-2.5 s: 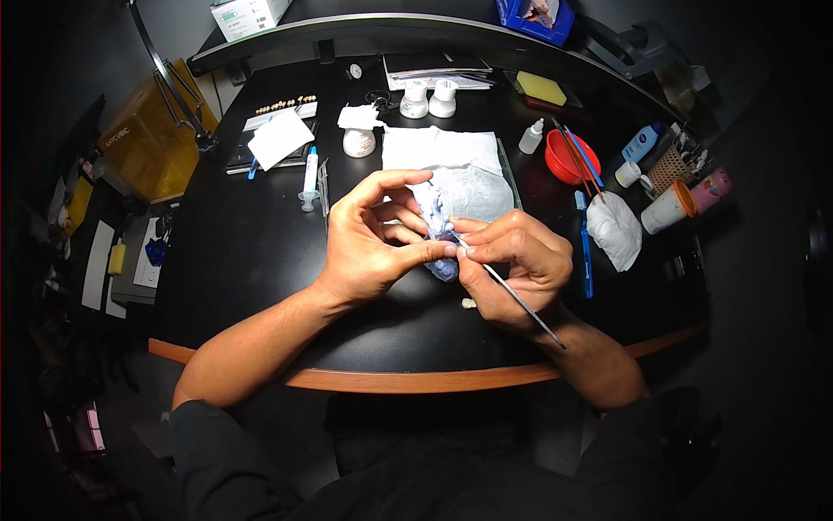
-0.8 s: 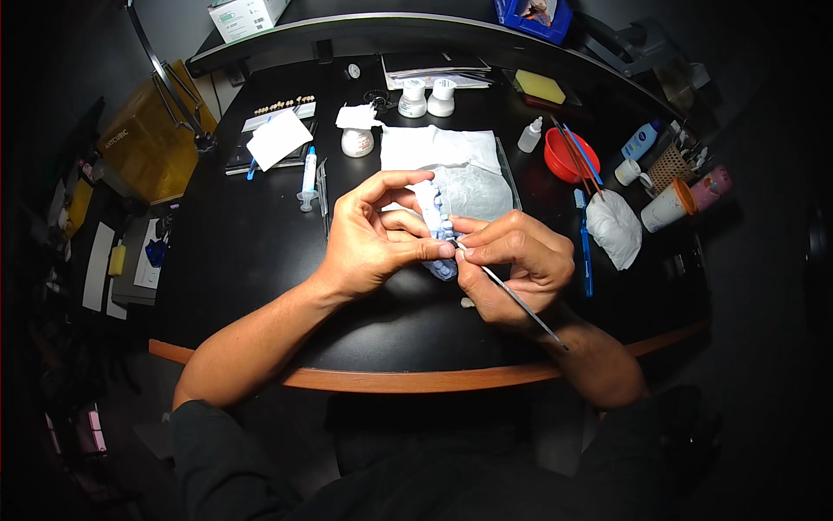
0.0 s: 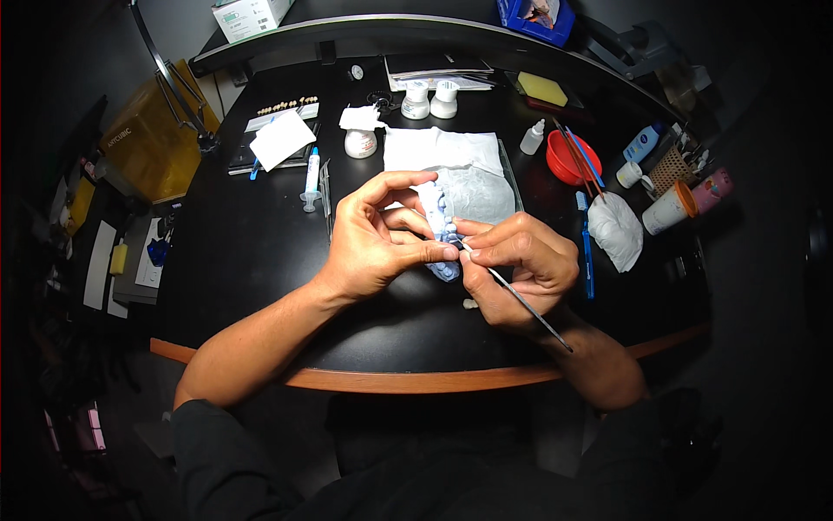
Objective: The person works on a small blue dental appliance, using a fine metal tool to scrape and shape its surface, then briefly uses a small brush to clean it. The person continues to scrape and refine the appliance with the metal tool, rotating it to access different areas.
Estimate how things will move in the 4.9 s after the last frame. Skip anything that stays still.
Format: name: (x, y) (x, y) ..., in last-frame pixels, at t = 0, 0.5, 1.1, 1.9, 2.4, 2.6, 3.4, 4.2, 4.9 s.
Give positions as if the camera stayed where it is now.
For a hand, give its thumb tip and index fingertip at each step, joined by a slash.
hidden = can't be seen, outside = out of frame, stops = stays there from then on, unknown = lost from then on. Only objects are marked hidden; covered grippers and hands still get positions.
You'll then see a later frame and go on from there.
metal scalpel: (515, 294) (515, 292) (513, 292) (510, 295) (511, 295) (512, 295) hidden (516, 296) (574, 182)

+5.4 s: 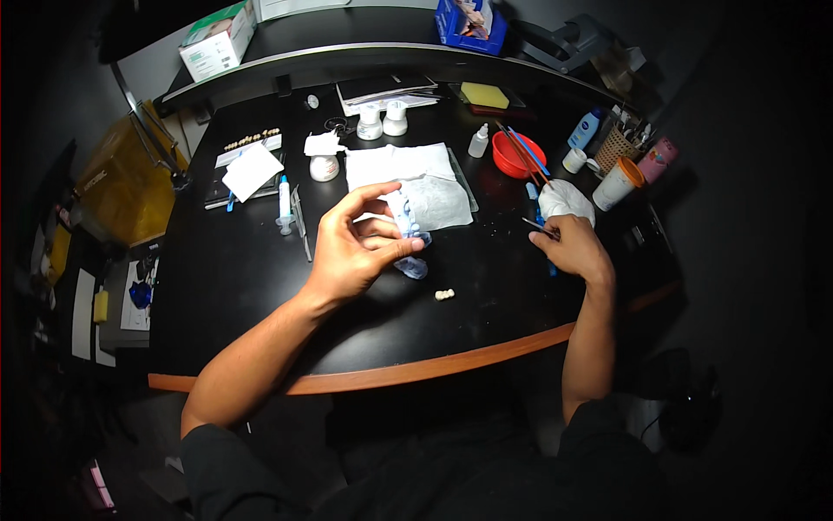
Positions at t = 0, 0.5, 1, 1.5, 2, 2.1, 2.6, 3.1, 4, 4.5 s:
light blue dental model: (406, 216) (387, 203) (376, 204) (370, 226) (361, 223) (357, 221) (360, 218) (366, 218) (372, 211) (385, 216)
metal scalpel: (539, 228) (533, 245) (475, 228) (455, 263) (464, 262) (468, 261) (474, 256) (476, 250) (503, 250) (494, 237)
blue toothbrush: (540, 224) (510, 214) (430, 199) (406, 248) (408, 258) (411, 256) (417, 243) (421, 241) (467, 262) (438, 261)
left hand: (416, 248)/(399, 186) (405, 234)/(387, 175) (387, 235)/(381, 176) (371, 269)/(378, 207) (362, 267)/(369, 202) (361, 263)/(364, 199) (364, 257)/(361, 197) (368, 256)/(372, 193) (378, 251)/(386, 181) (391, 258)/(399, 185)
right hand: (533, 236)/(545, 243) (520, 250)/(521, 224) (455, 217)/(456, 213) (434, 258)/(427, 248) (444, 259)/(437, 251) (447, 258)/(441, 252) (451, 250)/(446, 248) (456, 249)/(450, 248) (496, 267)/(504, 258) (483, 250)/(485, 244)

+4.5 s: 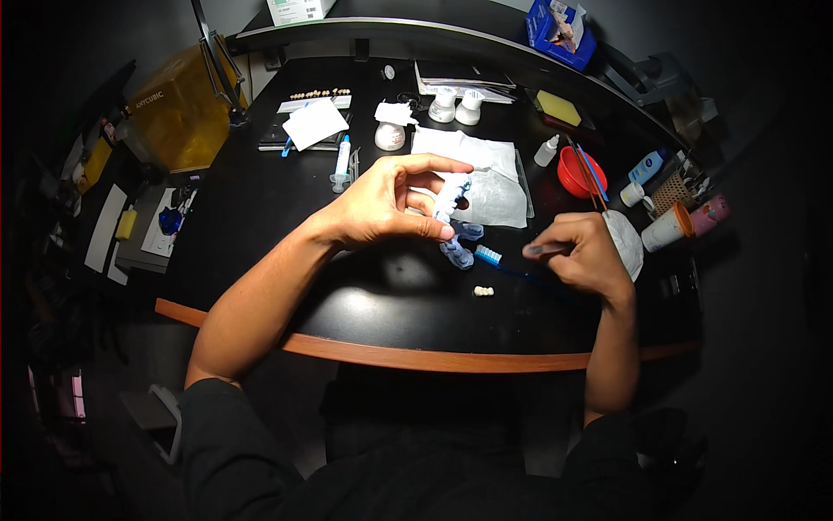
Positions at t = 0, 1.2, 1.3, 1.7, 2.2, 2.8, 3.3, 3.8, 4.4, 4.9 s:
light blue dental model: (450, 198) (467, 223) (468, 223) (470, 227) (466, 233) stops
metal scalpel: (547, 249) (533, 269) (536, 271) (535, 287) (528, 294) stops
left hand: (446, 241)/(470, 172) (466, 258)/(475, 195) (467, 259)/(477, 195) (474, 261)/(475, 198) (477, 264)/(461, 205) stops
right hand: (533, 258)/(536, 253) (489, 266)/(503, 247) (491, 263)/(506, 247) (495, 265)/(511, 262) (491, 268)/(503, 268) (489, 269)/(496, 270) stops

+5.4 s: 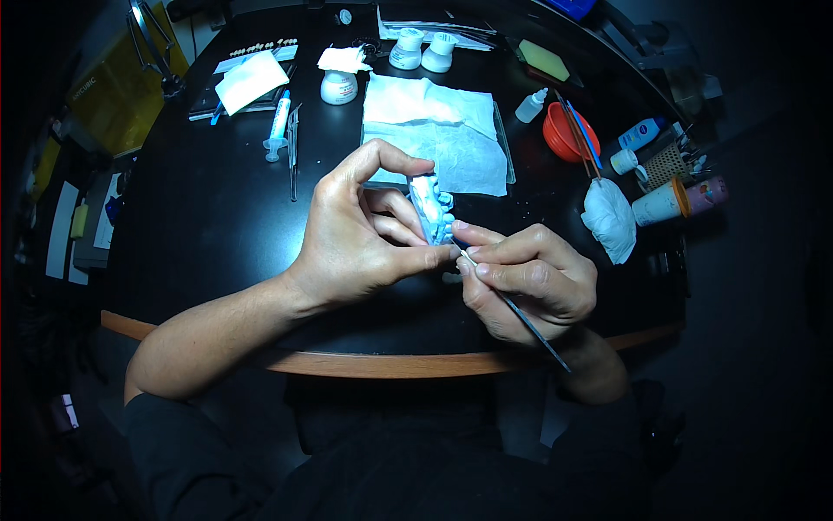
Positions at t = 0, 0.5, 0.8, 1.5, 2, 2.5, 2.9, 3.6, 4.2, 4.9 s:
light blue dental model: (432, 210) (437, 212) (434, 211) (434, 211) (434, 211) (436, 211) (436, 211) (417, 190) (420, 218) (414, 216)
metal scalpel: (509, 302) (516, 302) (511, 303) (511, 302) (510, 305) (511, 306) (513, 307) (555, 262) (511, 244) (507, 273)
blue toothbrush: (465, 242) (465, 242) (465, 242) (465, 242) (465, 242) (465, 242) (465, 242) (465, 242) (492, 243) (477, 257)
left hand: (447, 245)/(429, 172) (449, 253)/(436, 177) (447, 249)/(431, 177) (446, 252)/(432, 173) (446, 252)/(432, 176) (444, 252)/(432, 177) (446, 252)/(436, 176) (419, 226)/(425, 150) (415, 250)/(430, 187) (414, 246)/(420, 184)
right hand: (465, 266)/(473, 267) (467, 263)/(479, 265) (463, 264)/(474, 267) (462, 266)/(477, 268) (463, 269)/(474, 267) (463, 271)/(472, 269) (467, 269)/(475, 269) (526, 226)/(504, 215) (501, 249)/(502, 243) (504, 258)/(496, 256)

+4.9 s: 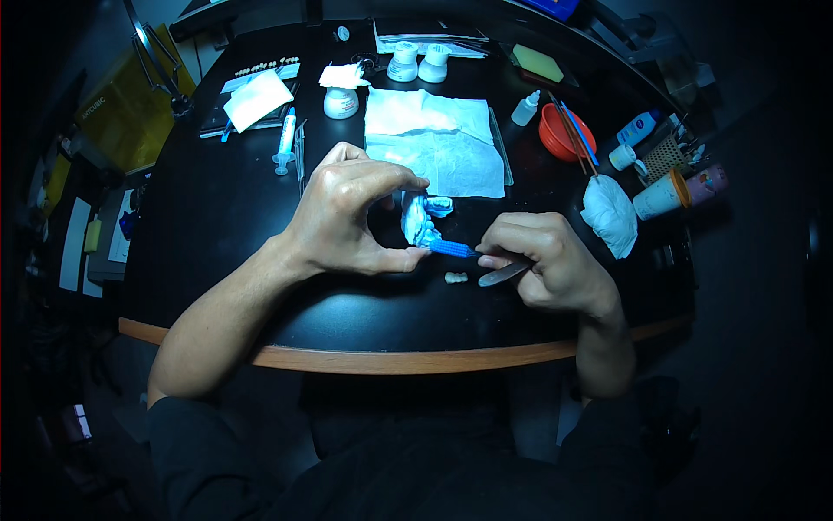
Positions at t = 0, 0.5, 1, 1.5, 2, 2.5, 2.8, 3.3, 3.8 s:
light blue dental model: (416, 220) (420, 221) (420, 213) (422, 219) (424, 225) (430, 225) (431, 225) (432, 232) (433, 235)
metal scalpel: (508, 271) (521, 265) (507, 251) (508, 253) (547, 257) (547, 244) (549, 234) (507, 262) (509, 300)
blue toothbrush: (476, 255) (482, 239) (493, 243) (502, 258) stops
left hand: (418, 248)/(421, 190) (419, 251)/(426, 192) (421, 249)/(424, 186) (418, 253)/(432, 192) (416, 259)/(435, 195) (427, 261)/(443, 192) (430, 260)/(444, 190) (430, 267)/(444, 202) (424, 268)/(439, 202)
right hand: (505, 257)/(496, 255) (499, 249)/(504, 246) (520, 250)/(515, 246) (512, 262)/(510, 251) (530, 246)/(509, 241) (556, 241)/(512, 227) (537, 236)/(508, 196) (466, 259)/(472, 235) (468, 274)/(473, 268)

